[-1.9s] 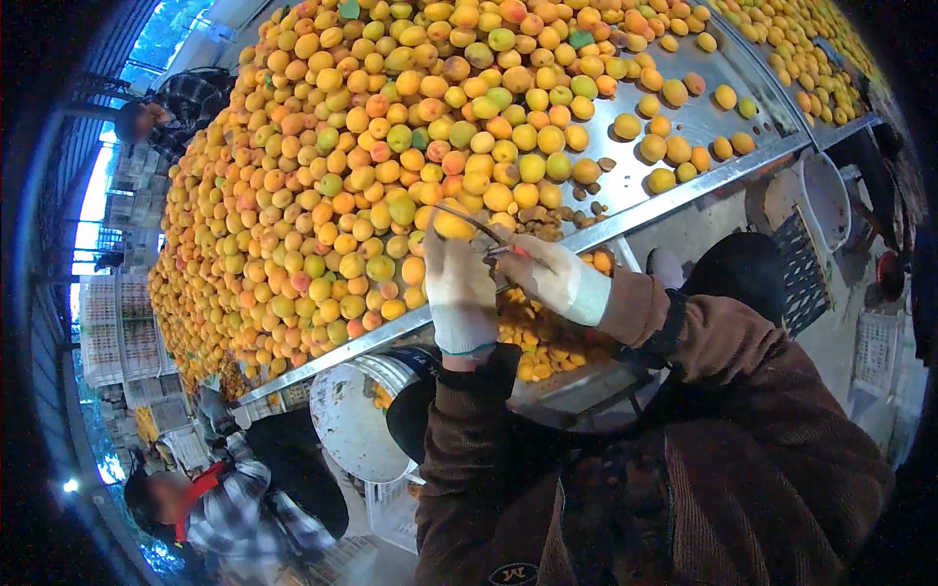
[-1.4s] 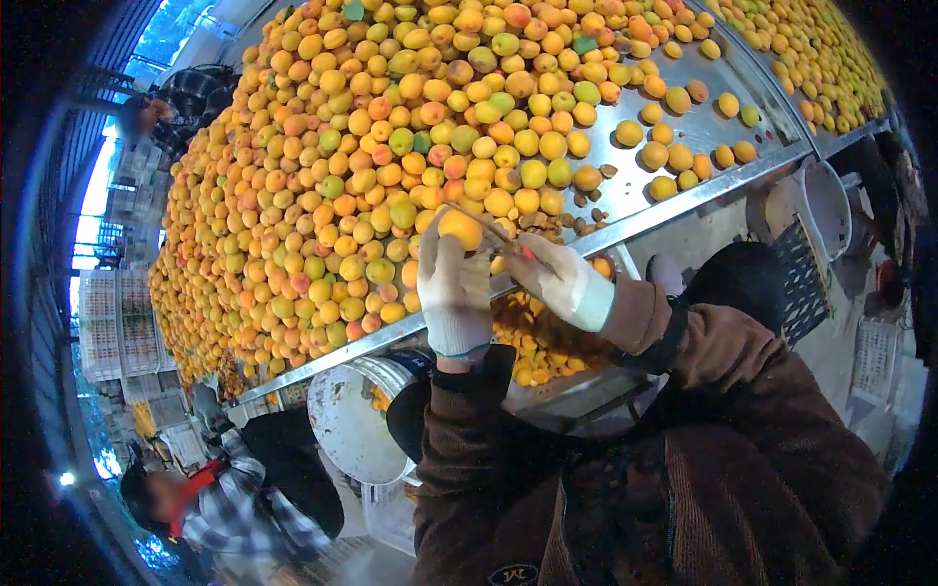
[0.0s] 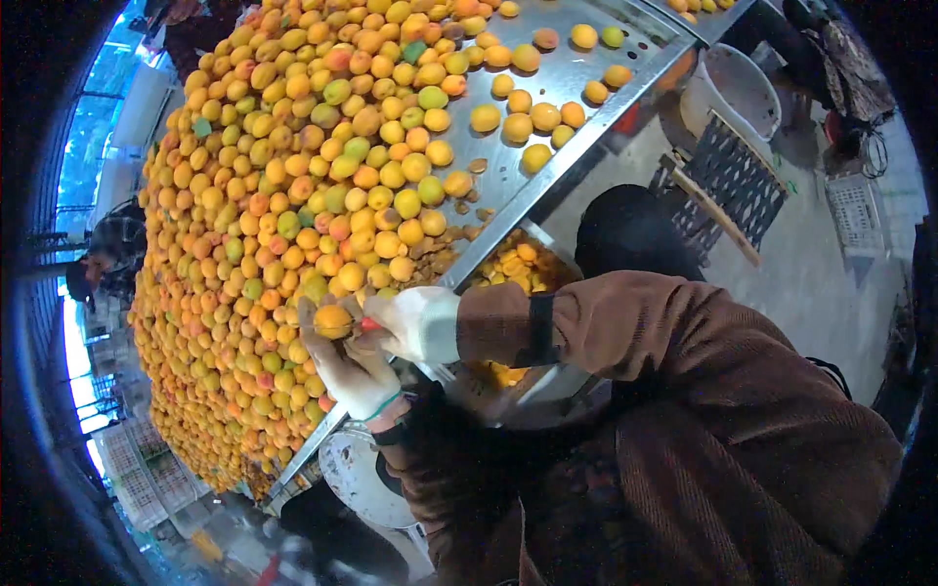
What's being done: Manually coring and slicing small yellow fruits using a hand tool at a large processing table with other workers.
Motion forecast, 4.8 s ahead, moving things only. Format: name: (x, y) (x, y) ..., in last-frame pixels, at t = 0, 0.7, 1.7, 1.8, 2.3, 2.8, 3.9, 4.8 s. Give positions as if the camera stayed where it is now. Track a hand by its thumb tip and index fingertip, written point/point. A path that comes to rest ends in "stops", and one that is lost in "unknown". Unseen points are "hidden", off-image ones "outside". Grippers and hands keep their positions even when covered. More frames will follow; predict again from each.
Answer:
red-handled curved coring knife: (361, 324) (380, 307) (389, 293) (396, 290) (402, 266) (398, 252) (432, 177) (440, 173)
yellow-orange apricot: (333, 321) (346, 302) (361, 296) (371, 291) (376, 290) (402, 276) (456, 283) (471, 287)
left hand: (319, 340)/(324, 302) (346, 313)/(349, 292) (376, 306)/(371, 293) (386, 302)/(383, 289) (401, 295)/(371, 280) (414, 289)/(413, 283) (427, 272)/(460, 264) (437, 268)/(473, 258)
right hand: (373, 344)/(384, 322) (391, 326)/(380, 297) (400, 315)/(409, 296) (405, 311)/(415, 292) (405, 290)/(419, 268) (406, 275)/(423, 265) (405, 203)/(429, 232) (423, 175)/(452, 200)

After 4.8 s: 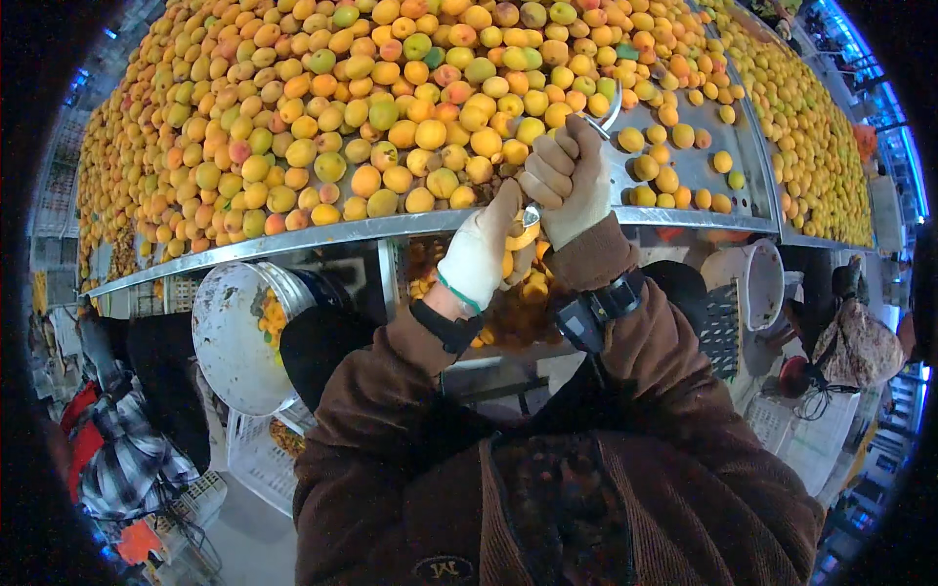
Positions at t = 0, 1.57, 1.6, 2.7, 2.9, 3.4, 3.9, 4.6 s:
red-handled curved coring knife: (595, 132) (494, 160) (471, 170) (485, 192) (488, 194) (586, 114) (531, 110) (537, 107)
yellow-orange apricot: (520, 231) (449, 220) (445, 220) (471, 229) (472, 234) (527, 252) hidden hidden
yellow apricot: hidden hidden hidden hidden hidden hidden (547, 120) (532, 134)
left hand: (513, 192)/(538, 211) (441, 179)/(462, 181) (434, 176)/(454, 177) (466, 178)/(490, 165) (466, 183)/(489, 176) (524, 251)/(538, 239) (540, 273)/(549, 264) (531, 238)/(543, 222)
right hand: (581, 120)/(583, 157) (480, 164)/(493, 167) (456, 183)/(475, 173) (508, 214)/(509, 183) (509, 220)/(517, 202) (575, 131)/(593, 133) (550, 137)/(557, 120) (537, 147)/(553, 126)

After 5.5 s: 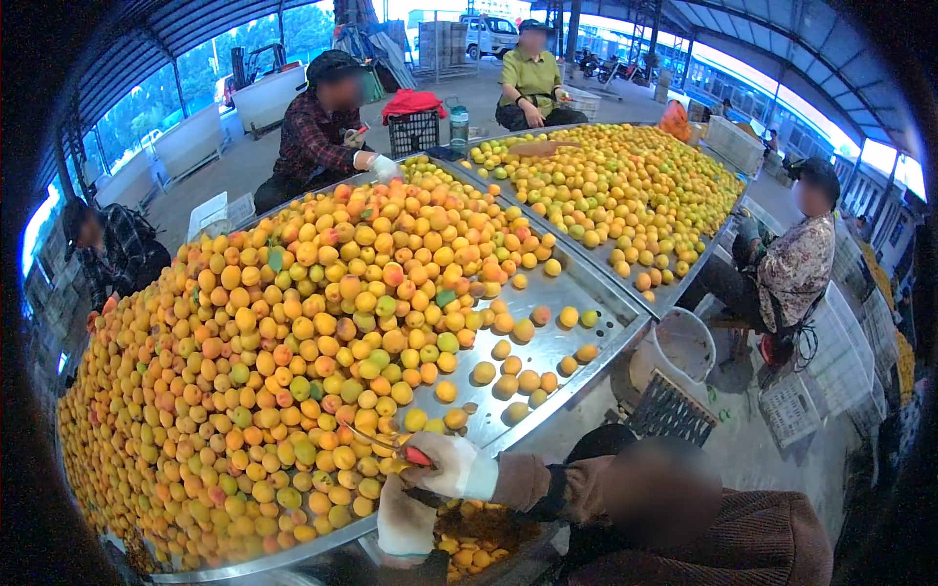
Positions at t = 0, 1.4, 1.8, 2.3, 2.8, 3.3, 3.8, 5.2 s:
red-handled curved coring knife: (402, 450) (405, 443) (402, 449) (395, 452) (394, 451) (391, 452) (393, 453) (392, 420)
yellow apricot: (396, 464) (391, 470) (389, 471) (372, 471) (367, 470) (368, 473) (369, 472) (351, 465)
left hand: (427, 494)/(410, 465) (419, 497)/(409, 489) (411, 501)/(409, 492) (395, 500)/(387, 481) (393, 496)/(379, 475) (397, 493)/(383, 473) (398, 491)/(385, 472) (376, 492)/(366, 473)
right hand: (411, 478)/(412, 448) (415, 465)/(416, 446) (416, 470)/(416, 454) (402, 470)/(406, 453) (406, 474)/(412, 458) (405, 477)/(411, 457) (407, 476)/(412, 460) (418, 450)/(413, 435)

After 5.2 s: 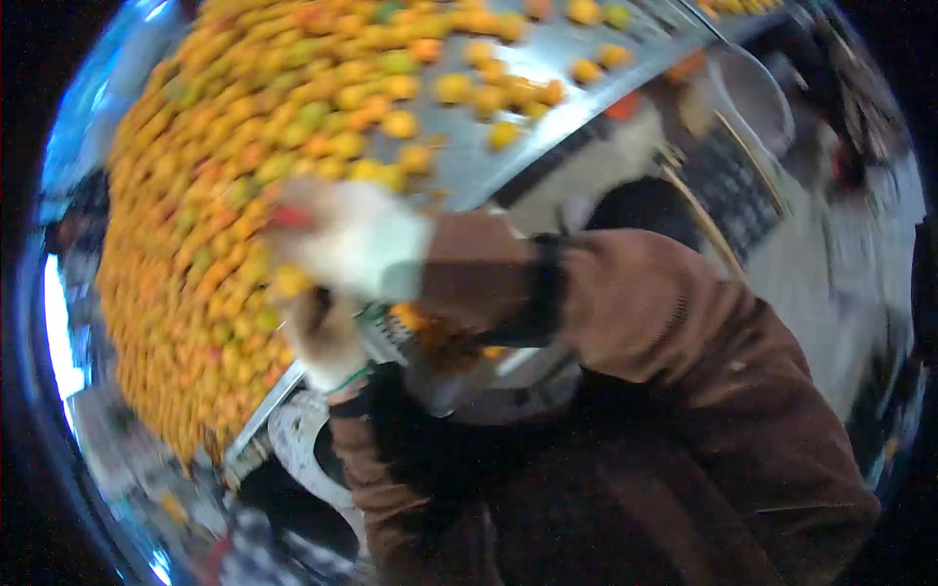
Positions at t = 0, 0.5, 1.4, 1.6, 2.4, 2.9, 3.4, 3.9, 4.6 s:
red-handled curved coring knife: (281, 217) (309, 267) (343, 297) (336, 303) (329, 297) (320, 304) (322, 303) (317, 304) (322, 310)
yellow apricot: (292, 280) (296, 310) (290, 315) (295, 303) (290, 303) (277, 310) (289, 303) (278, 307) (293, 305)
left hand: (328, 303)/(316, 280) (297, 343)/(297, 283) (301, 340)/(282, 286) (312, 312)/(290, 276) (322, 318)/(296, 294) (284, 328)/(275, 297) (281, 314)/(301, 275) (289, 329)/(294, 293) (299, 317)/(294, 284)
right hand: (324, 248)/(325, 223) (321, 294)/(336, 288) (349, 324)/(336, 288) (345, 328)/(347, 303) (350, 314)/(350, 292) (347, 320)/(335, 293) (342, 324)/(344, 296) (338, 322)/(331, 294) (350, 329)/(346, 300)

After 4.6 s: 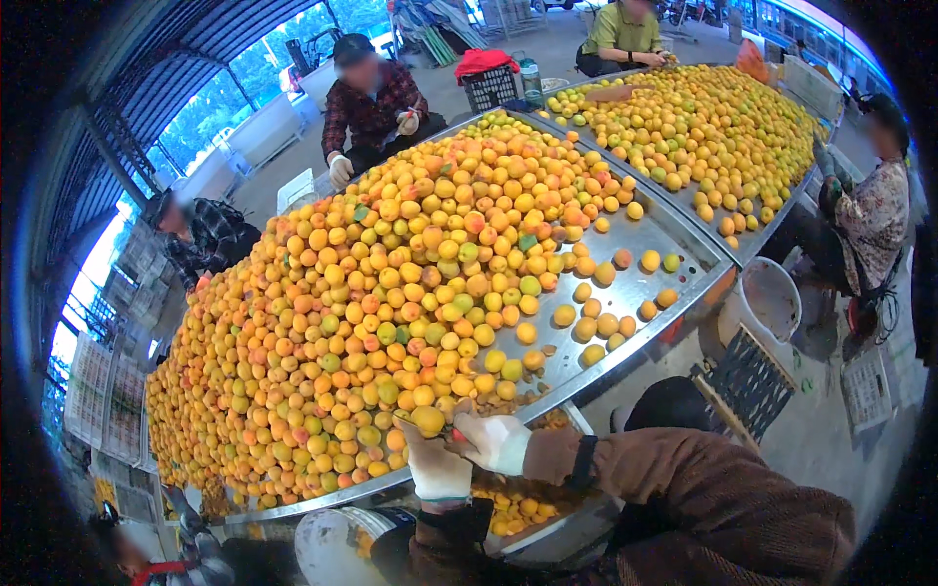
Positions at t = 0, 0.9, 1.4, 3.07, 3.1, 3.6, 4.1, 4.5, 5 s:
red-handled curved coring knife: (447, 432) (463, 392) (445, 401) (479, 380) (478, 380) (522, 326) (519, 344) (506, 371) (532, 290)
yellow apricot: (427, 420) (455, 419) (448, 417) (480, 426) (479, 425) (489, 412) (496, 420) (504, 428) (453, 407)
left hand: (433, 429)/(429, 407) (448, 427)/(452, 416) (455, 424)/(467, 411) (487, 432)/(478, 405) (488, 433)/(477, 405) (487, 429)/(490, 411) (485, 417)/(501, 407) (486, 413)/(502, 410) (449, 406)/(463, 410)
right hand: (464, 452)/(468, 432) (465, 410)/(478, 405) (452, 424)/(469, 411) (477, 399)/(486, 399) (477, 398)/(485, 399) (504, 328)/(515, 355) (490, 345)/(500, 372) (474, 374)/(475, 385) (516, 291)/(526, 318)

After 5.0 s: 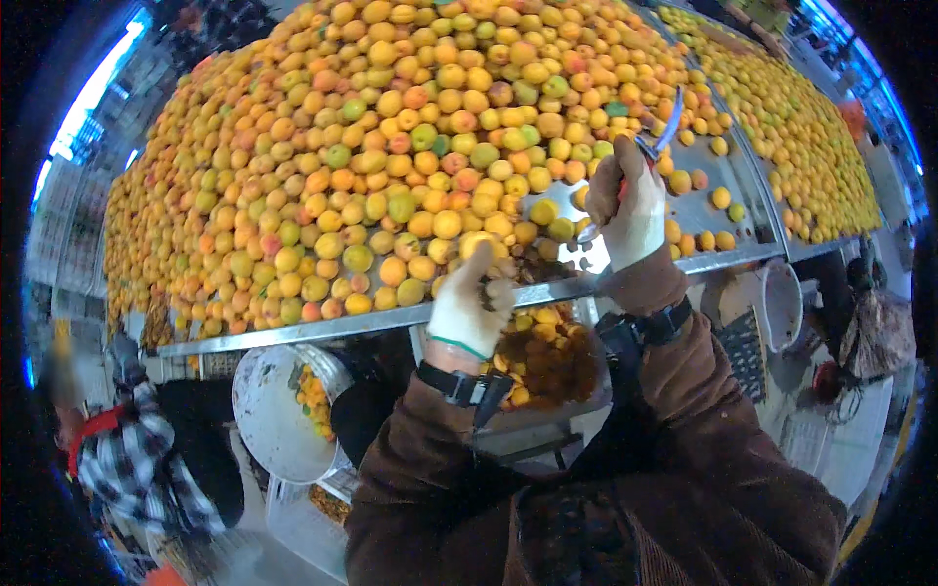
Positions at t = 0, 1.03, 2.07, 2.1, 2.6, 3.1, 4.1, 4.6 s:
red-handled curved coring knife: (646, 151) (632, 197) (530, 249) (532, 251) (526, 261) (512, 264) (511, 261) (494, 263)
yellow apricot: (639, 221) (620, 218) (494, 240) (496, 240) (493, 242) (486, 240) (486, 239) (463, 236)
left hand: (477, 247)/(492, 258) (568, 312)/(567, 283) (499, 262)/(502, 225) (500, 265)/(503, 225) (488, 274)/(503, 230) (484, 247)/(489, 234) (488, 255)/(484, 221) (458, 241)/(476, 233)
right hand: (628, 142)/(624, 178) (618, 228)/(628, 212) (540, 271)/(542, 273) (535, 275)/(541, 278) (529, 288)/(531, 280) (517, 290)/(520, 269) (509, 285)/(516, 279) (502, 290)/(511, 273)

